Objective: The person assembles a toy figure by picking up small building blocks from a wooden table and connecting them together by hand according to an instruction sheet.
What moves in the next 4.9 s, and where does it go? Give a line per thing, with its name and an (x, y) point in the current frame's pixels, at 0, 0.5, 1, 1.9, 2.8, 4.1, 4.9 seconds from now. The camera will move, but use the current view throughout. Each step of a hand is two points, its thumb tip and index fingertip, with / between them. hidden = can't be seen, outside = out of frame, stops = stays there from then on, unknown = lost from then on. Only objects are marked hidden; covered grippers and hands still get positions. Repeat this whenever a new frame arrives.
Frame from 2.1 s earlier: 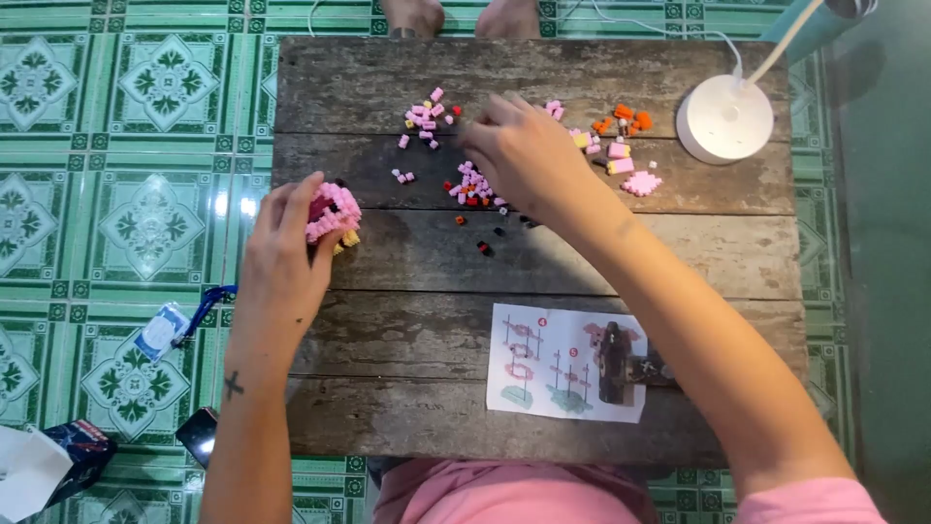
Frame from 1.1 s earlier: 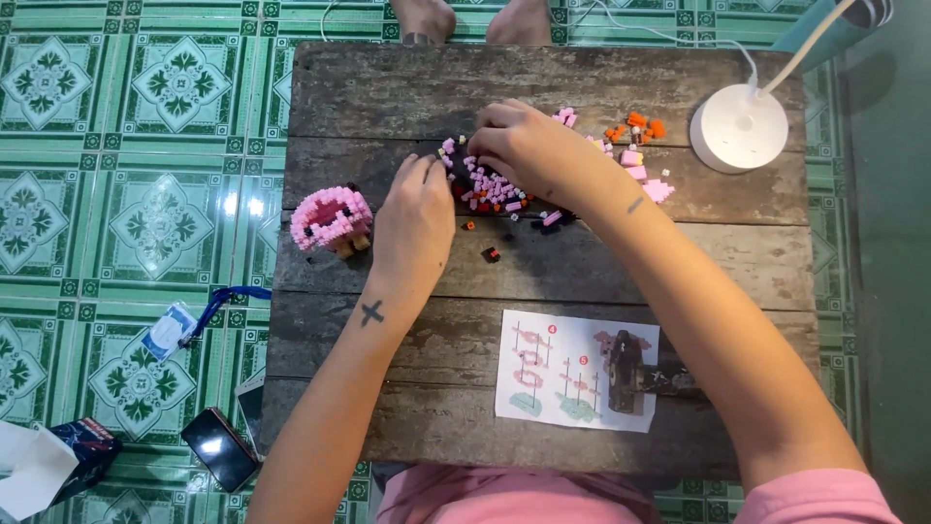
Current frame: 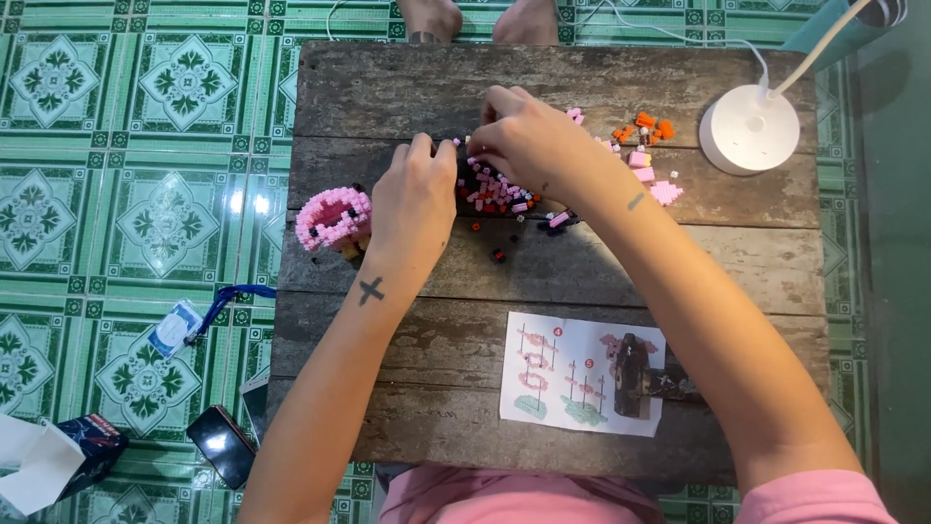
left hand: (432, 177)/(442, 167) (497, 361)/(501, 338) (518, 384)/(516, 370) (512, 380)/(510, 376) (514, 379)/(512, 377) (506, 378)/(518, 370) (512, 378)/(516, 369)
right hand: (480, 156)/(474, 150) (556, 250)/(553, 256) (562, 408)/(556, 393) (543, 398)/(540, 391) (537, 389)/(532, 383) (558, 388)/(567, 393) (548, 390)/(541, 383)

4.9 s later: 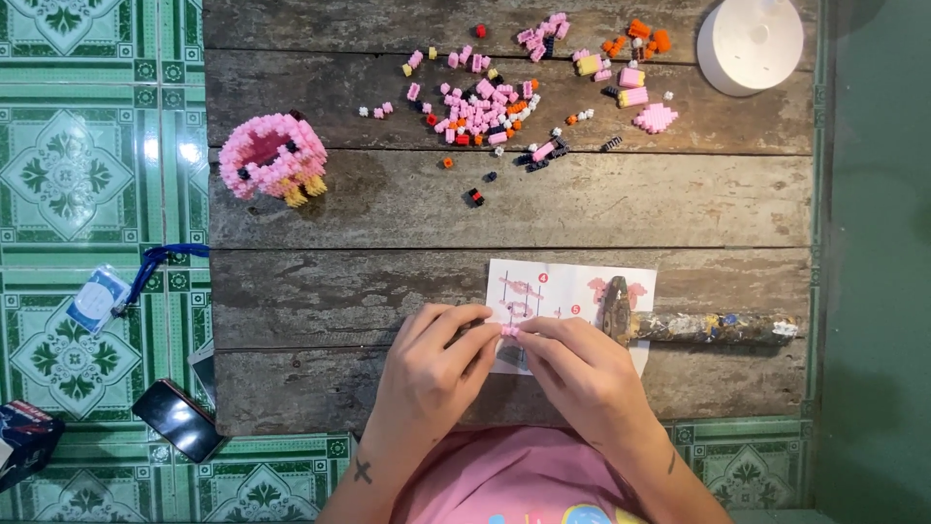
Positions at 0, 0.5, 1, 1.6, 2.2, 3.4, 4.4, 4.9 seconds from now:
left hand: (492, 334)/(495, 325) (492, 335)/(496, 327) (490, 336)/(496, 328) (515, 342)/(505, 327) (485, 340)/(515, 340) (504, 341)/(507, 320) stops
right hand: (531, 344)/(523, 338) (524, 343)/(520, 338) (524, 345)/(521, 337) (535, 279)/(531, 276) (493, 64)/(498, 65) (542, 337)/(549, 344) (522, 351)/(533, 353) (521, 351)/(530, 352)

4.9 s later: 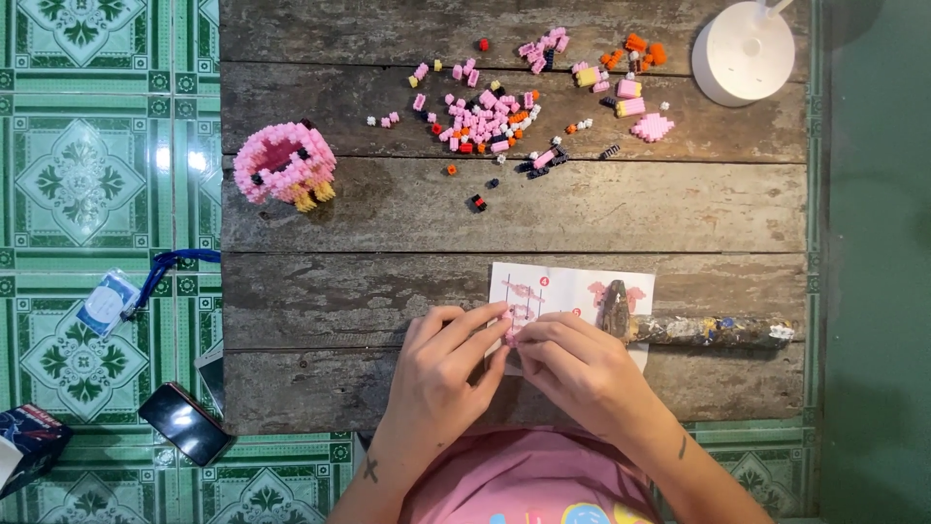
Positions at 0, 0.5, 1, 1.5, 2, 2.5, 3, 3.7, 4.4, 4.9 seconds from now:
left hand: (501, 342)/(509, 321) (504, 343)/(507, 323) (502, 344)/(508, 324) (504, 341)/(506, 324) (515, 344)/(517, 341) (508, 349)/(502, 340) (504, 344)/(507, 339) stops
right hand: (520, 353)/(529, 354) (520, 350)/(532, 355) (523, 351)/(538, 365) (523, 351)/(537, 365) (473, 92)/(498, 83) (506, 172)/(516, 178) (553, 343)/(557, 342) (532, 350)/(532, 348) (527, 355)/(526, 347) (525, 355)/(529, 353)

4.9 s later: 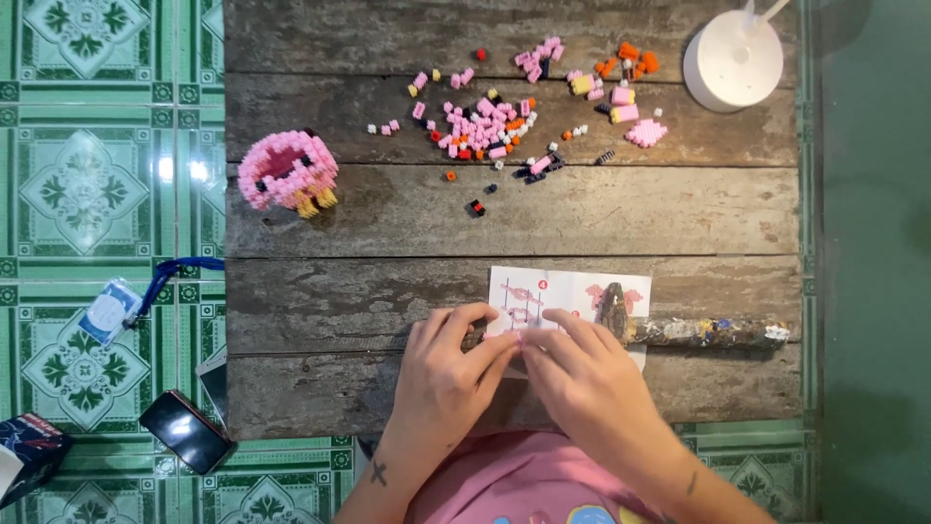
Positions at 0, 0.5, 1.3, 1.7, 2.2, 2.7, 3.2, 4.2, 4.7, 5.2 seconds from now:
right hand: (526, 357)/(529, 355) (429, 169)/(427, 155) (550, 340)/(553, 337) (538, 342)/(542, 344) (535, 342)/(539, 349) (537, 345)/(543, 356) (474, 141)/(477, 130) (555, 344)/(554, 341) (567, 341)/(557, 338) (536, 352)/(529, 344)

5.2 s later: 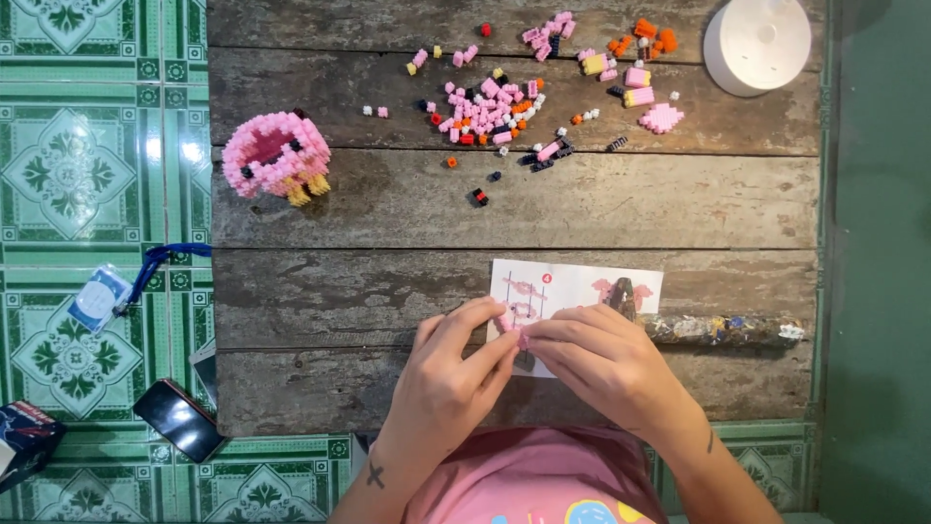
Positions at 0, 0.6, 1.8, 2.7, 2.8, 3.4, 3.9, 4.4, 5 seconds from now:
pink rectangular brick: (470, 52) (470, 52) hidden hidden hidden (459, 41) (509, 158) (563, 284) (563, 284)
right hand: (538, 354)/(531, 345) (537, 352)/(530, 344) (590, 327)/(578, 309) (448, 96)/(458, 87) (443, 95)/(451, 84) (457, 37)/(457, 17) (511, 179)/(538, 199) (568, 324)/(579, 318) (552, 340)/(545, 331)

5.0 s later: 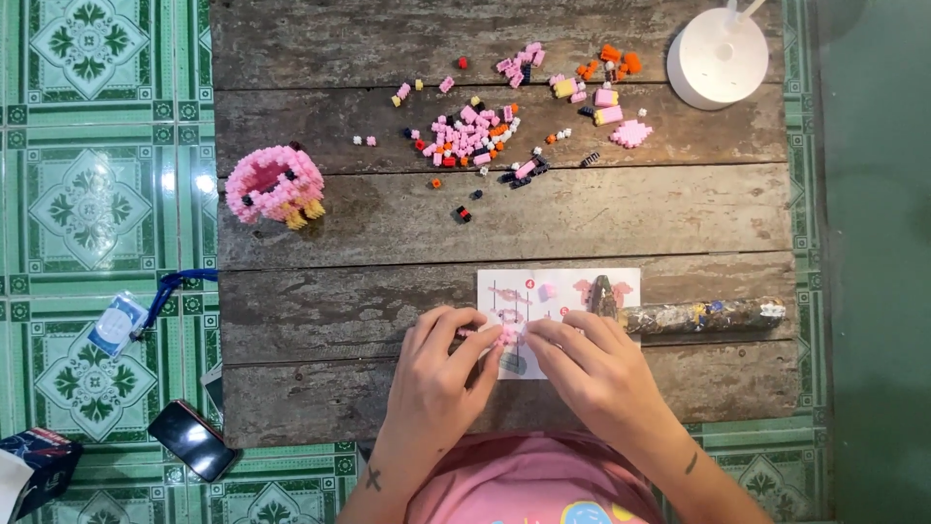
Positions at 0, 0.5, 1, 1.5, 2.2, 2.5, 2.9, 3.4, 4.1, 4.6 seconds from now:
pink rectangular brick: (547, 291) (547, 291) (547, 291) (549, 291) (529, 327) (522, 328) hidden hidden hidden hidden
left hand: (497, 347)/(496, 332) (493, 345)/(494, 334) (494, 344)/(495, 334) (494, 347)/(494, 338) (494, 346)/(493, 336) (496, 345)/(494, 337) (494, 346)/(493, 337) (495, 345)/(496, 336) (500, 352)/(517, 339) (497, 357)/(510, 335)
right hand: (538, 346)/(531, 337) (522, 339)/(522, 345) (523, 336)/(523, 344) (545, 293)/(558, 276) (547, 342)/(533, 339) (526, 342)/(526, 339) (525, 341)/(528, 341) (532, 345)/(527, 341) (446, 160)/(452, 156) (374, 138)/(392, 132)

